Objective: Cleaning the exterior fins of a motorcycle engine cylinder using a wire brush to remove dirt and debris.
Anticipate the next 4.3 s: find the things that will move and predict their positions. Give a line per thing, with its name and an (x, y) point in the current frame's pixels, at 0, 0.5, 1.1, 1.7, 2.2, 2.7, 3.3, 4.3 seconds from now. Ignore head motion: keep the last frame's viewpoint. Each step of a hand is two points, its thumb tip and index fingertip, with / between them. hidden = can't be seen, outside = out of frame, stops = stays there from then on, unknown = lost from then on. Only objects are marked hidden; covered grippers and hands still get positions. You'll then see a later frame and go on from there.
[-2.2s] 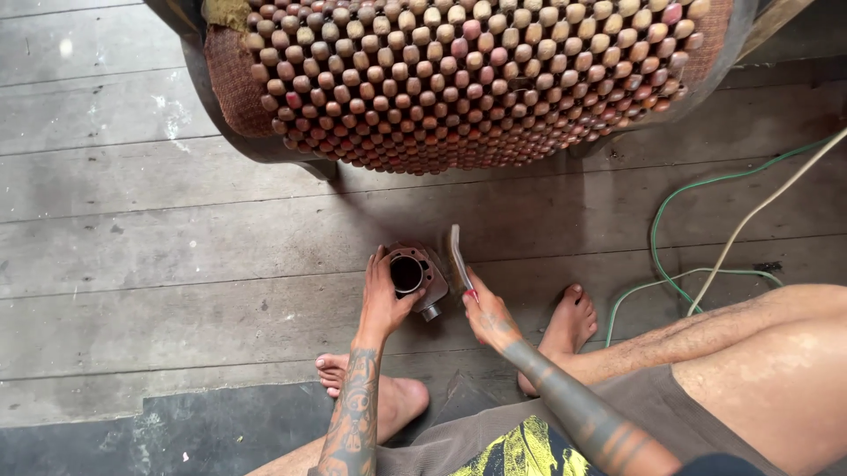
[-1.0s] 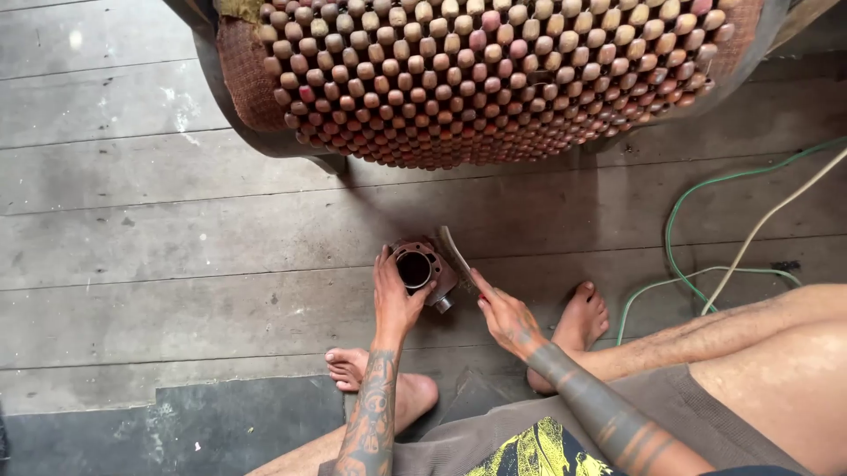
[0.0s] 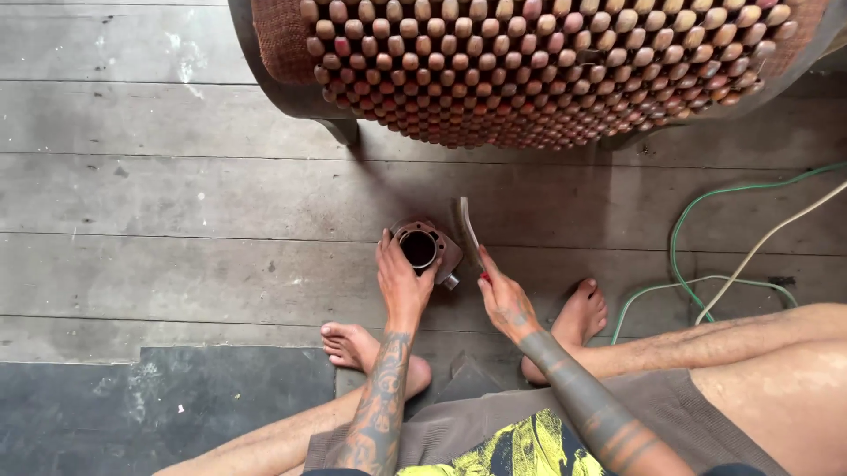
wire brush with red handle: (470, 239) (482, 238) (447, 245) (451, 256) (461, 258) (464, 255) (468, 258) (461, 256)
left hand: (441, 264)/(400, 237) (433, 277)/(400, 245) (436, 278)/(401, 256) (444, 275)/(392, 250) (442, 271)/(401, 243) (445, 268)/(403, 236) (443, 275)/(427, 238) (443, 282)/(416, 242)
right hand: (485, 285)/(481, 250) (499, 282)/(495, 247) (472, 292)/(461, 255) (482, 300)/(467, 265) (490, 302)/(475, 267) (496, 299)/(479, 264) (499, 306)/(488, 267) (484, 304)/(472, 268)

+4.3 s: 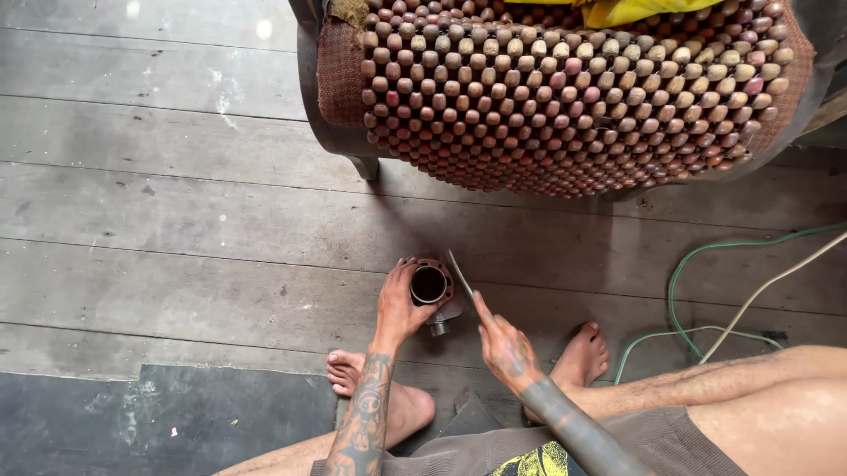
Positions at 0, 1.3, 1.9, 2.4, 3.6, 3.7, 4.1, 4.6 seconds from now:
finned metal engine cylinder: (431, 290) (426, 286) (423, 286) (426, 283) (434, 294) (434, 295) (443, 293) (448, 298)
wire brush with red handle: (463, 282) (448, 262) (460, 274) (473, 279) (475, 258) (475, 257) (485, 252) (486, 260)
left hand: (444, 307)/(420, 267) (442, 302)/(420, 262) (440, 301)/(416, 263) (430, 303)/(395, 272) (414, 289)/(401, 275) (417, 288)/(402, 274) (443, 298)/(420, 272) (452, 329)/(414, 277)
right hand: (483, 329)/(473, 294) (473, 308)/(461, 272) (480, 317)/(471, 282) (498, 320)/(492, 283) (451, 294)/(470, 285) (448, 295)/(470, 283) (469, 308)/(482, 283) (487, 320)/(491, 296)

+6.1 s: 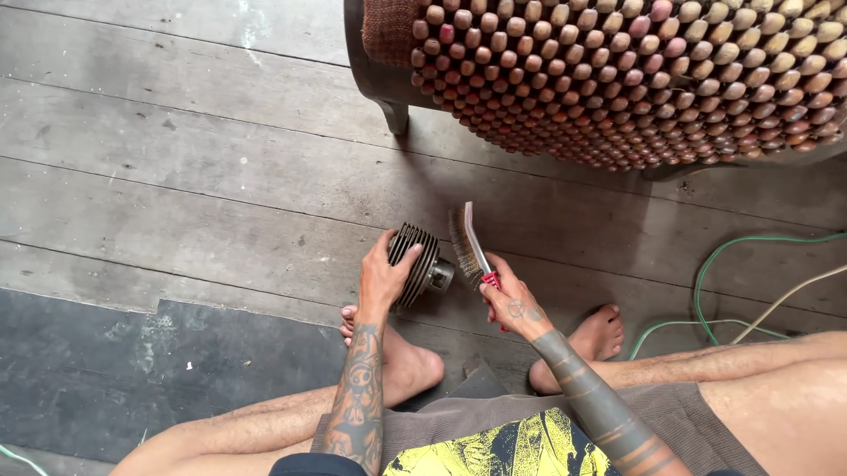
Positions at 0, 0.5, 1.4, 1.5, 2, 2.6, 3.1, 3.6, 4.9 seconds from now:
wire brush with red handle: (471, 246) (451, 259) (446, 247) (446, 250) (450, 249) (439, 251) (439, 250) (445, 241) (443, 242)
left hand: (420, 249)/(396, 231) (411, 242)/(390, 227) (408, 244)/(387, 231) (405, 244)/(386, 232) (404, 243)/(381, 233) (403, 243)/(379, 234) (401, 242)/(377, 235) (397, 237)/(376, 232) (398, 232)/(377, 231)
right hand: (484, 288)/(486, 260) (472, 302)/(465, 265) (462, 293)/(460, 250) (462, 296)/(460, 254) (467, 294)/(464, 256) (457, 298)/(452, 255) (455, 297)/(452, 254) (461, 288)/(458, 250) (463, 285)/(459, 247)

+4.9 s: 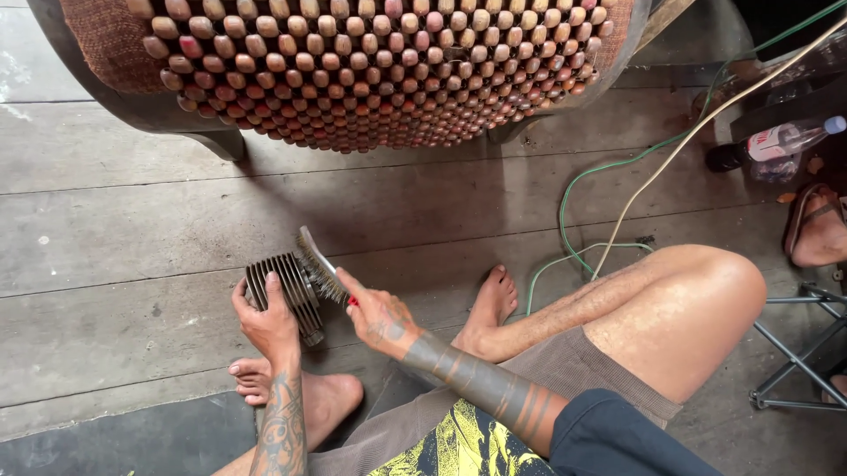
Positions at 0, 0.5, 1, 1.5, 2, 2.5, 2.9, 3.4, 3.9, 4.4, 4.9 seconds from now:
finned metal engine cylinder: (286, 295) (288, 285) stops
wire brush with red handle: (323, 267) (335, 274) (358, 255) (342, 249) (345, 261) (348, 261) (340, 258) (349, 273) (332, 249) (338, 254) (351, 278)
left hand: (271, 270)/(248, 275) (274, 254)/(244, 262) (254, 254)/(239, 268) (264, 263)/(245, 273) (300, 261)/(257, 267) (305, 263)/(259, 267) stops
right hand: (357, 305)/(343, 268) (375, 307)/(355, 279) (385, 296)/(376, 262) (375, 289)/(362, 254) (375, 296)/(363, 266) (370, 301)/(364, 266) (360, 299)/(355, 263) (371, 315)/(364, 277) (358, 290)/(347, 254) (362, 297)/(353, 260) (375, 321)/(366, 283)

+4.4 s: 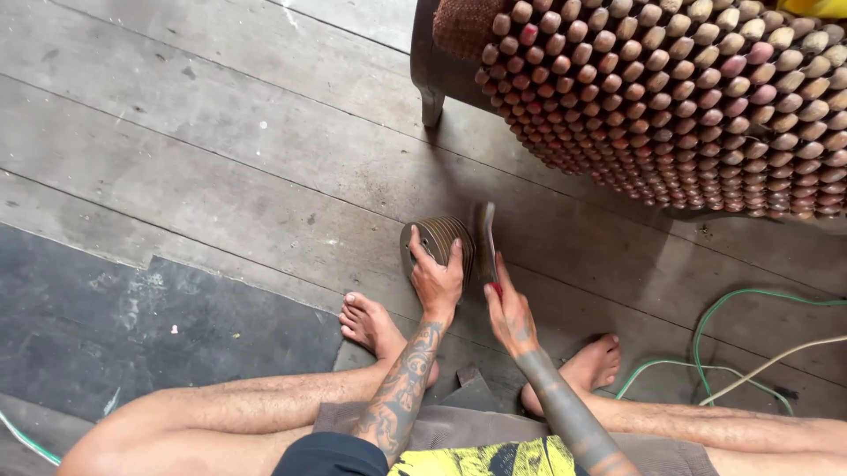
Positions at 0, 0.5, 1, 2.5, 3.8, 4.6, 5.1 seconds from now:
wire brush with red handle: (487, 245) (487, 271) (492, 263) (502, 246) (466, 236) (462, 256) (459, 237)
left hand: (459, 240)/(416, 225) (459, 242)/(414, 226) (460, 242)/(416, 226) (451, 241)/(406, 226) (414, 234)/(396, 224) stops
right hand: (490, 293)/(497, 256) (491, 319)/(498, 281) (499, 309)/(505, 273) (512, 293)/(516, 256) (478, 286)/(480, 245) (472, 305)/(473, 267) (468, 287)/(473, 247)

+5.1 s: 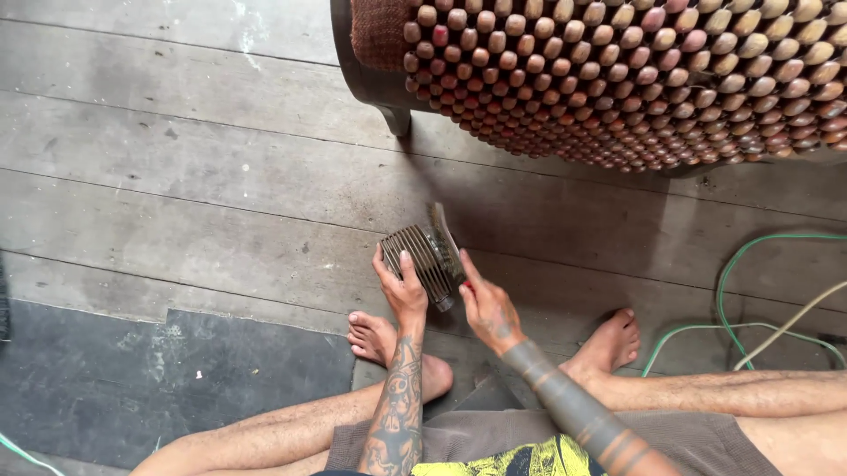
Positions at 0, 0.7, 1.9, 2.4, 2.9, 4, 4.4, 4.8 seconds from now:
finned metal engine cylinder: (417, 262) (420, 261) (417, 256) (419, 247) (424, 261) (418, 242) stops
wire brush with red handle: (447, 243) (458, 262) (447, 249) (512, 273) (516, 259) (482, 272) (463, 247) (460, 204)
left hand: (406, 251)/(381, 241) (404, 249)/(381, 237) (397, 235)/(381, 227) (406, 214)/(393, 218) (427, 218)/(413, 238) (396, 225)/(380, 213) (403, 226)/(386, 212) (406, 226)/(388, 214)
right hand: (467, 290)/(463, 251) (481, 311)/(473, 270) (467, 302)/(460, 260) (533, 322)/(527, 280) (535, 304)/(532, 265) (505, 325)/(503, 282) (483, 301)/(476, 254) (475, 254)/(472, 216)

